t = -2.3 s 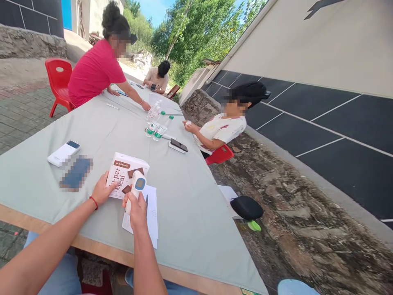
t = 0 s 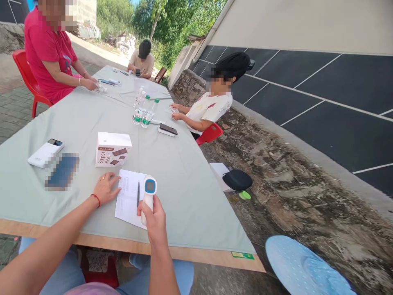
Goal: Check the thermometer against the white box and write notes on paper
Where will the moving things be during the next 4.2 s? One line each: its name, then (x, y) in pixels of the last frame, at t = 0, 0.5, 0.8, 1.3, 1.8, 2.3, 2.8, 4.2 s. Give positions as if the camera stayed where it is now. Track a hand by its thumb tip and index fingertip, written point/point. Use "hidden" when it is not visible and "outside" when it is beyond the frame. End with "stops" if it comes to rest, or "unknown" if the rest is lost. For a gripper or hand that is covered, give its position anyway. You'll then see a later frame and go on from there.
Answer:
white and blue infrared thermometer: (148, 194) (157, 191) (159, 194) stops
left hand: (119, 189)/(121, 179) (119, 191)/(122, 183) (125, 203)/(126, 188) (125, 203)/(126, 188) (125, 199)/(125, 188) stops
right hand: (142, 200)/(144, 196) (152, 196)/(156, 189) (138, 194)/(139, 185) (141, 189)/(139, 185) (134, 193)/(134, 192) (133, 194)/(132, 195) stops

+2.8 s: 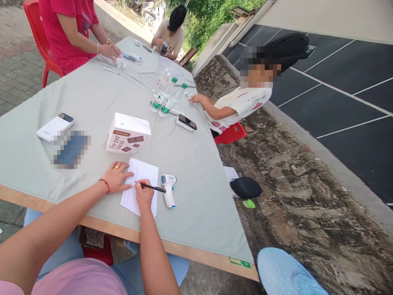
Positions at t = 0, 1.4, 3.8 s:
black pen: (150, 187) (151, 187) (143, 195)
left hand: (130, 186)/(132, 175) (130, 186)/(132, 175) (119, 149)/(112, 138)
right hand: (138, 183)/(137, 184) (139, 183)/(139, 185) (163, 191)/(164, 190)

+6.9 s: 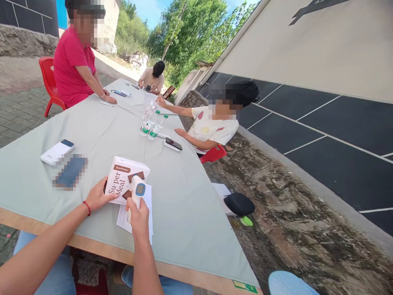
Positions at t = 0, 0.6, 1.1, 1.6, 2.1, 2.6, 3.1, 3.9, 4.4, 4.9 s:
white Super Meal box: (127, 180) (127, 181) (128, 180) (123, 167) (118, 156) stops
white and blue infrared thermometer: hidden (159, 205) (174, 221) (165, 204) (160, 200) (162, 205) stops
black pen: (140, 213) (140, 213) (140, 213) (140, 213) (140, 213) (140, 215) (152, 202) (148, 208) stops

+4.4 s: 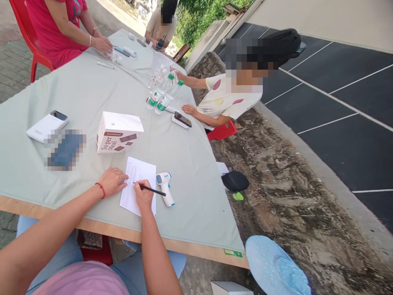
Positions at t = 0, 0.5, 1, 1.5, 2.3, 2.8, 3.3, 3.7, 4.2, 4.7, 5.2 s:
white Super Meal box: (119, 133) (119, 133) (119, 133) (119, 133) (121, 146) (122, 156) (124, 158) (125, 158) (125, 158) (125, 159) (111, 130)
white and blue infrared thermometer: (164, 185) (164, 185) (164, 185) (164, 185) (161, 180) (171, 182) (139, 170) (139, 172) (138, 171) (140, 173) (193, 202)
black pen: (150, 188) (150, 188) (150, 188) (150, 188) (141, 188) stops
right hand: (136, 183)/(137, 186) (137, 183)/(137, 186) (138, 183)/(137, 185) (139, 183)/(138, 186) (158, 185)/(163, 178) (162, 187)/(159, 183) (137, 171)/(132, 181) (137, 173)/(130, 183) (136, 174)/(130, 183) (138, 176)/(132, 185) (180, 208)/(168, 208)

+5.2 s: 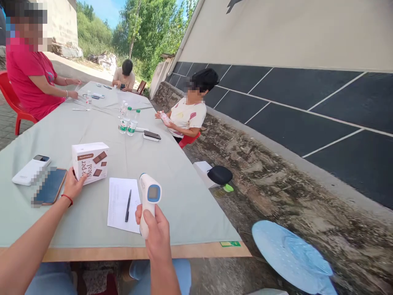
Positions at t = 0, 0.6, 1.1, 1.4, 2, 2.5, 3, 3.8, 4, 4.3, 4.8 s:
black pen: (128, 206) (128, 206) (131, 209) (126, 205) (136, 208) stops
left hand: (87, 174)/(80, 168) (102, 195)/(103, 191) (114, 207)/(114, 203) (115, 211)/(115, 204) stops
right hand: (144, 209)/(139, 213) (142, 204)/(147, 196) (129, 203)/(129, 195) (127, 204)/(128, 195) (127, 200)/(125, 197) (125, 204)/(125, 207) stops

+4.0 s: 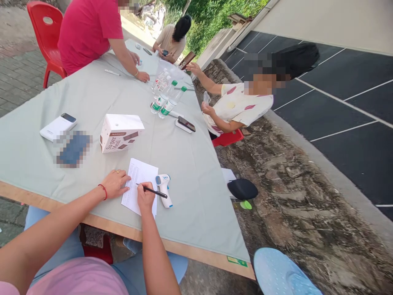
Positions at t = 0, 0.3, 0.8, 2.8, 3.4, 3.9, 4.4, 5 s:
white Super Meal box: (121, 133) (121, 133) (121, 133) (127, 163) stops
white and blue infrared thermometer: (163, 187) (163, 187) (163, 187) (142, 178) (140, 177) (140, 176) (140, 175) (146, 179)
left hand: (128, 188)/(129, 181) (128, 188)/(130, 181) (129, 188)/(130, 181) (114, 168)/(112, 159) (116, 168)/(114, 159) (118, 171)/(115, 160) stops
right hand: (141, 185)/(140, 187) (141, 184)/(140, 187) (141, 184)/(141, 187) (134, 180)/(131, 183) (133, 179)/(130, 180) unknown

